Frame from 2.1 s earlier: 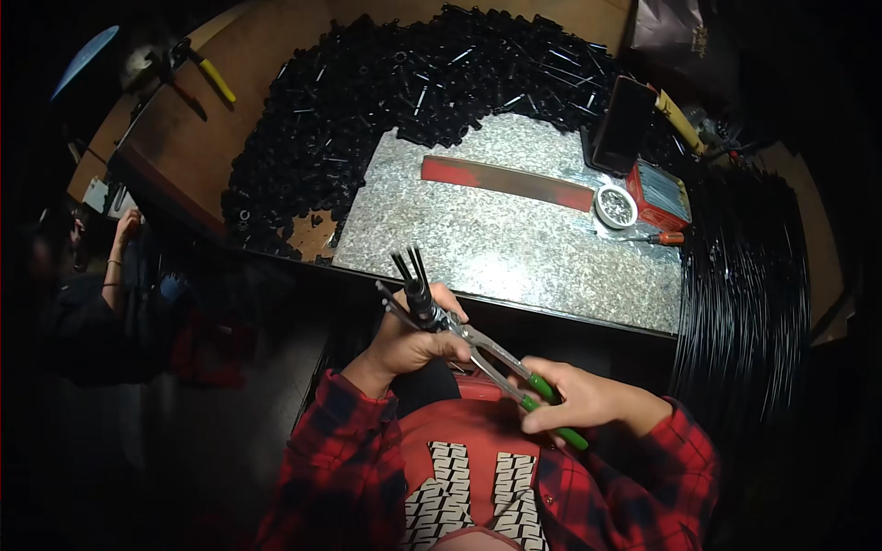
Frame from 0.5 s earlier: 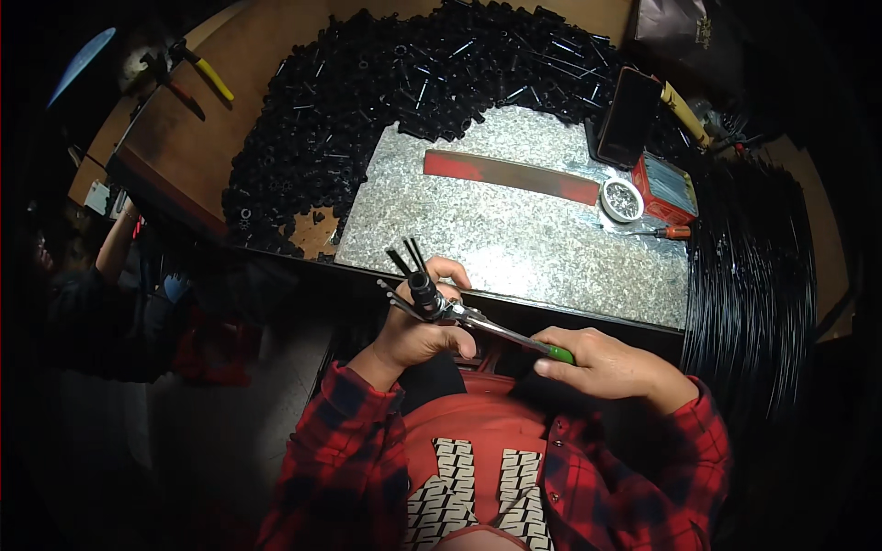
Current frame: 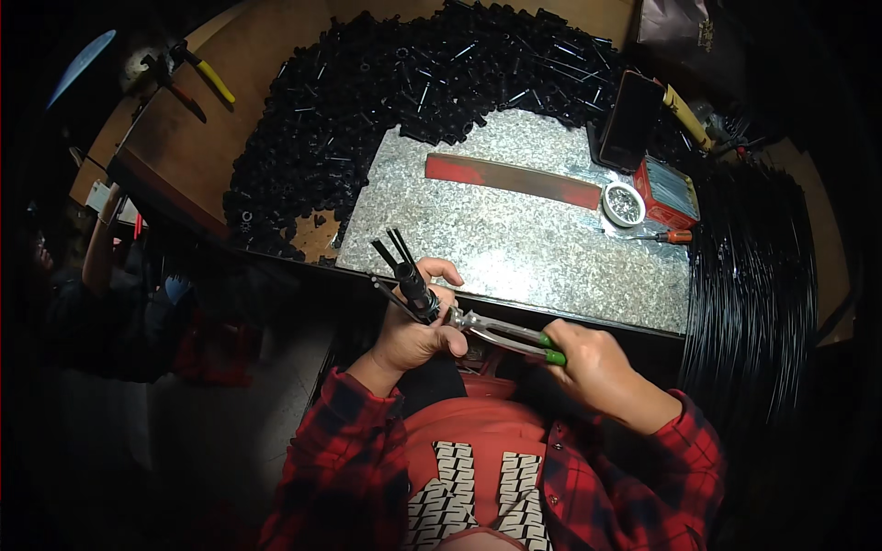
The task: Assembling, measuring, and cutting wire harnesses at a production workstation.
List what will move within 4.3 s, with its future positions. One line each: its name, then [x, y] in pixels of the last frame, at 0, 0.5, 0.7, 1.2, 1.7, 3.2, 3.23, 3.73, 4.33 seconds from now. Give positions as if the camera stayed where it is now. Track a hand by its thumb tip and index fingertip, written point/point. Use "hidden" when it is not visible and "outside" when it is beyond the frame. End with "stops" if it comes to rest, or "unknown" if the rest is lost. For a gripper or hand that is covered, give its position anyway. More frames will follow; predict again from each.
green-handled end-cutting pliers: [521, 339] [541, 342] [539, 344] [585, 291] [550, 303] [528, 391] [531, 396] [519, 391] [532, 380]
bundle of black metal ribs with plastic sleeve: [420, 300] [444, 315] [448, 319] [400, 290] [410, 309] [433, 341] [435, 342] [423, 334] [434, 329]
left hand: [460, 356]/[445, 280] [491, 371]/[457, 313] [494, 365]/[460, 317] [416, 327]/[425, 303] [440, 355]/[429, 317] [462, 391]/[468, 329] [463, 393]/[473, 331] [452, 389]/[470, 329] [464, 391]/[482, 336]
right hand: [538, 363]/[556, 353] [569, 342]/[599, 333] [566, 346]/[593, 337] [581, 346]/[597, 328] [590, 302]/[595, 279] [559, 439]/[551, 418] [562, 444]/[550, 423] [555, 405]/[552, 420] [560, 422]/[555, 409]

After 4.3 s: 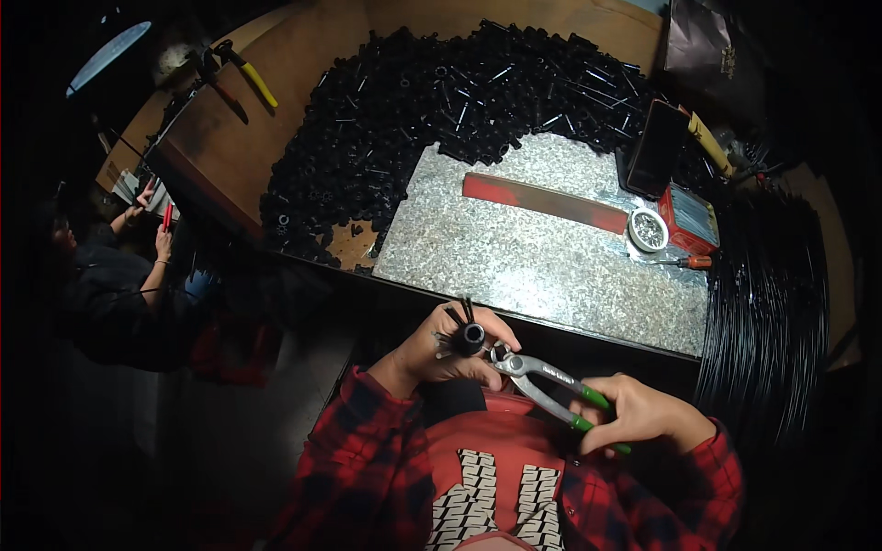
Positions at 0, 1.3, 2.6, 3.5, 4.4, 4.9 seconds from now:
green-handled end-cutting pliers: [555, 394] [626, 254] [591, 221] [507, 319] [511, 317] [489, 336]
bundle of black metal ribs with plastic sleeve: [469, 340] [445, 326] [460, 329] [459, 330] [464, 331] [441, 338]
left hand: [494, 400]/[512, 349] [496, 353]/[482, 307] [505, 360]/[490, 303] [494, 371]/[489, 302] [505, 374]/[505, 332] [487, 365]/[482, 298]
right hand: [580, 435]/[576, 423] [645, 276]/[646, 270] [584, 257]/[583, 253] [486, 338]/[487, 326] [488, 343]/[485, 338] [476, 346]/[480, 328]

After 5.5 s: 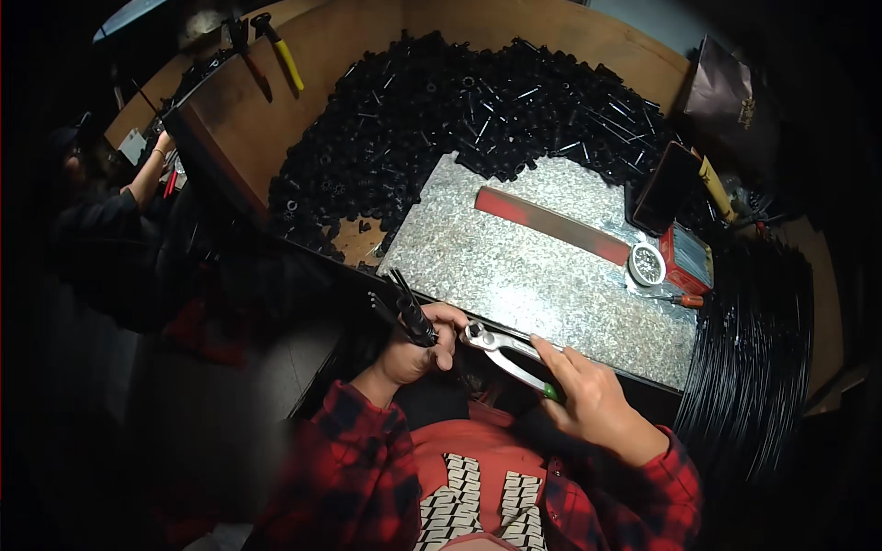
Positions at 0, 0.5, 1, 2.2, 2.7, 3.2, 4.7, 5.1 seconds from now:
green-handled end-cutting pliers: [521, 362] [522, 372] [527, 371] [521, 385] [557, 325] [569, 328] stops
bundle of black metal ribs with plastic sleeve: [418, 326] [431, 332] [444, 336] [448, 346] [373, 289] [463, 358] [566, 350] [571, 332]
left hand: [437, 365]/[465, 310] [460, 379]/[489, 330] [473, 381]/[496, 333] [491, 376]/[491, 350] [332, 286]/[420, 267] [320, 277]/[393, 273] [567, 329]/[574, 311] [577, 300]/[581, 299]
right hand: [547, 394]/[538, 340] [554, 391]/[535, 345] [562, 379]/[543, 337] [566, 399]/[541, 358] [563, 362]/[576, 311] [542, 431]/[571, 351] [560, 355]/[571, 345] [570, 319]/[588, 330]

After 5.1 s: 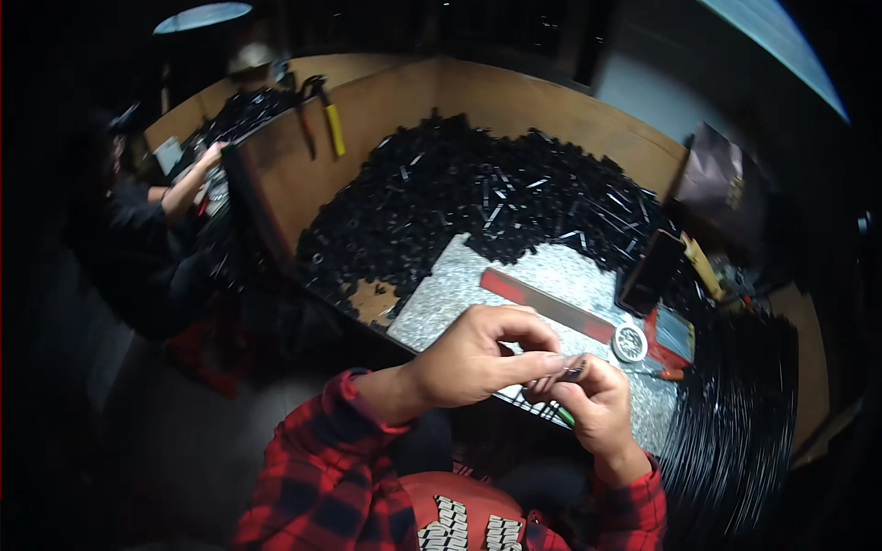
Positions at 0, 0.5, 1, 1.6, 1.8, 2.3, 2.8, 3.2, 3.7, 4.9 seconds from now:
green-handled end-cutting pliers: [551, 402] [551, 402] [551, 402] [551, 402] [551, 402] [551, 402] [551, 402] [551, 402] [551, 402] [565, 390]
bundle of black metal ribs with plastic sleeve: [547, 390] [547, 386] [544, 382] [533, 385] [532, 384] [531, 389] [526, 406] [528, 408] [496, 378] [505, 437]
black plastic ring cap: hidden hidden [420, 268] [533, 323] [540, 331] [540, 335] [537, 352] [535, 351] [494, 332] [523, 429]
left hand: [552, 363]/[555, 362] [396, 283]/[391, 269] [415, 280]/[416, 267] [520, 334]/[536, 312] [526, 347]/[544, 319] [531, 344]/[540, 325] [523, 359]/[536, 339] [535, 357]/[557, 312] [500, 352]/[503, 323] [535, 436]/[524, 412]
right hand: [548, 380]/[563, 390] [558, 370]/[563, 356] [551, 367]/[553, 363] [536, 362]/[540, 358] [536, 364]/[540, 359] [528, 364]/[525, 356] [531, 373]/[521, 381] [526, 382]/[522, 384] [490, 367]/[507, 372] [571, 418]/[582, 407]

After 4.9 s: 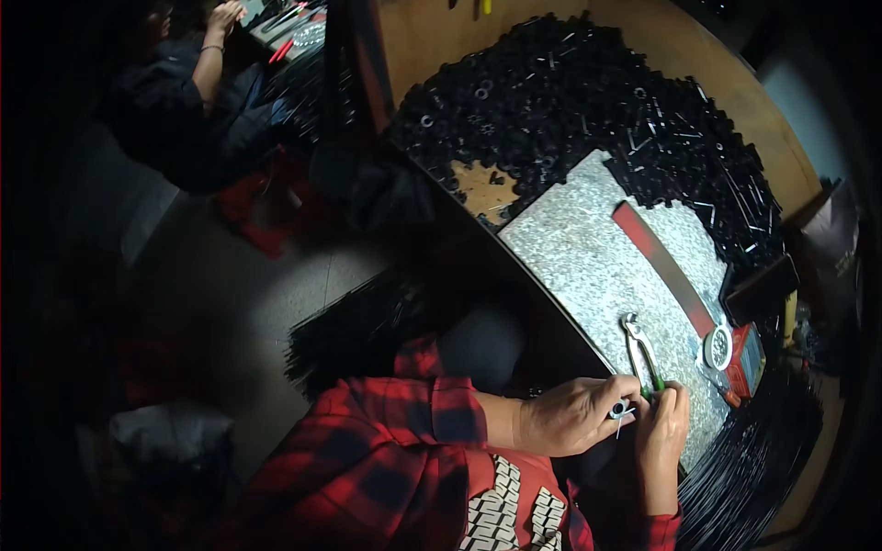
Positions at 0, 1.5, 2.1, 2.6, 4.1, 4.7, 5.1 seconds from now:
green-handled end-cutting pliers: [646, 369] [616, 405] [572, 437] [576, 430] [703, 311] [709, 333] [599, 407]
bundle of black metal ribs with plastic sleeve: [595, 410] [554, 369] [547, 379] [555, 380] [551, 392] [557, 384] [566, 395]
black plastic ring cap: [617, 409] [555, 357] [550, 369] [557, 371] [553, 386] [560, 376] [569, 388]
left hand: [623, 419]/[630, 392] [592, 405]/[578, 351] [557, 441]/[567, 382] [563, 446]/[577, 388] [570, 449]/[586, 367] [579, 440]/[591, 351] [584, 445]/[602, 370]
right hand: [643, 402]/[659, 397] [647, 417]/[655, 422] [578, 480]/[604, 447] [584, 471]/[598, 431] [712, 340]/[717, 339] [688, 350]/[683, 355] [576, 405]/[588, 394]

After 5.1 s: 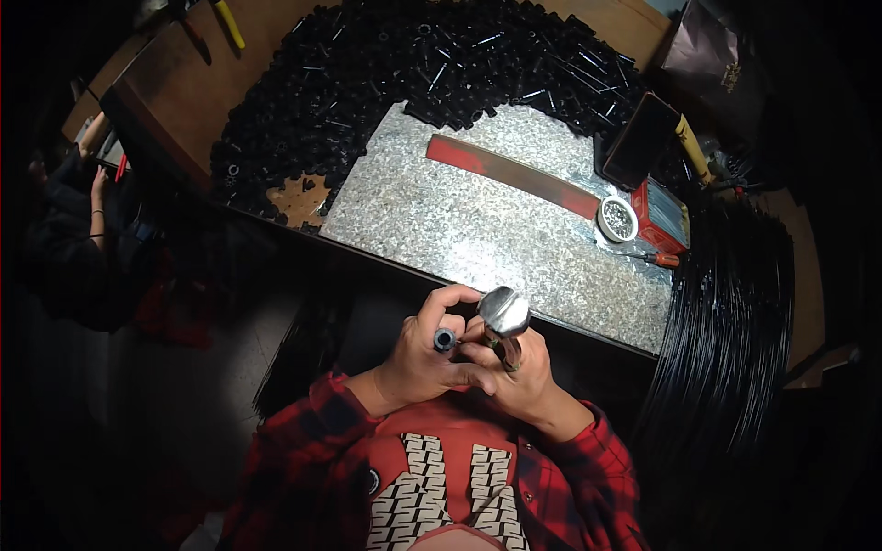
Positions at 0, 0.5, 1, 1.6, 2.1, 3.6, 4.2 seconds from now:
green-handled end-cutting pliers: [507, 339] [512, 343] [495, 315] [492, 353] [502, 346] [499, 332] [557, 263]
bundle of black metal ribs with plastic sleeve: [445, 347] [448, 353] [438, 352] [404, 323] [416, 326] [377, 306] [214, 366]
black plastic ring cap: [444, 339] [447, 344] [436, 344] [399, 314] [414, 318] [371, 294] [139, 340]
left hand: [491, 389]/[475, 305] [496, 398]/[475, 300] [484, 404]/[469, 297] [457, 360]/[434, 279] [476, 355]/[444, 280] [398, 314]/[385, 249] [127, 355]/[168, 304]
right hand: [465, 352]/[469, 336] [461, 361]/[470, 341] [453, 361]/[474, 333] [525, 376]/[501, 324] [536, 352]/[514, 314] [525, 371]/[527, 310] [569, 307]/[582, 266]

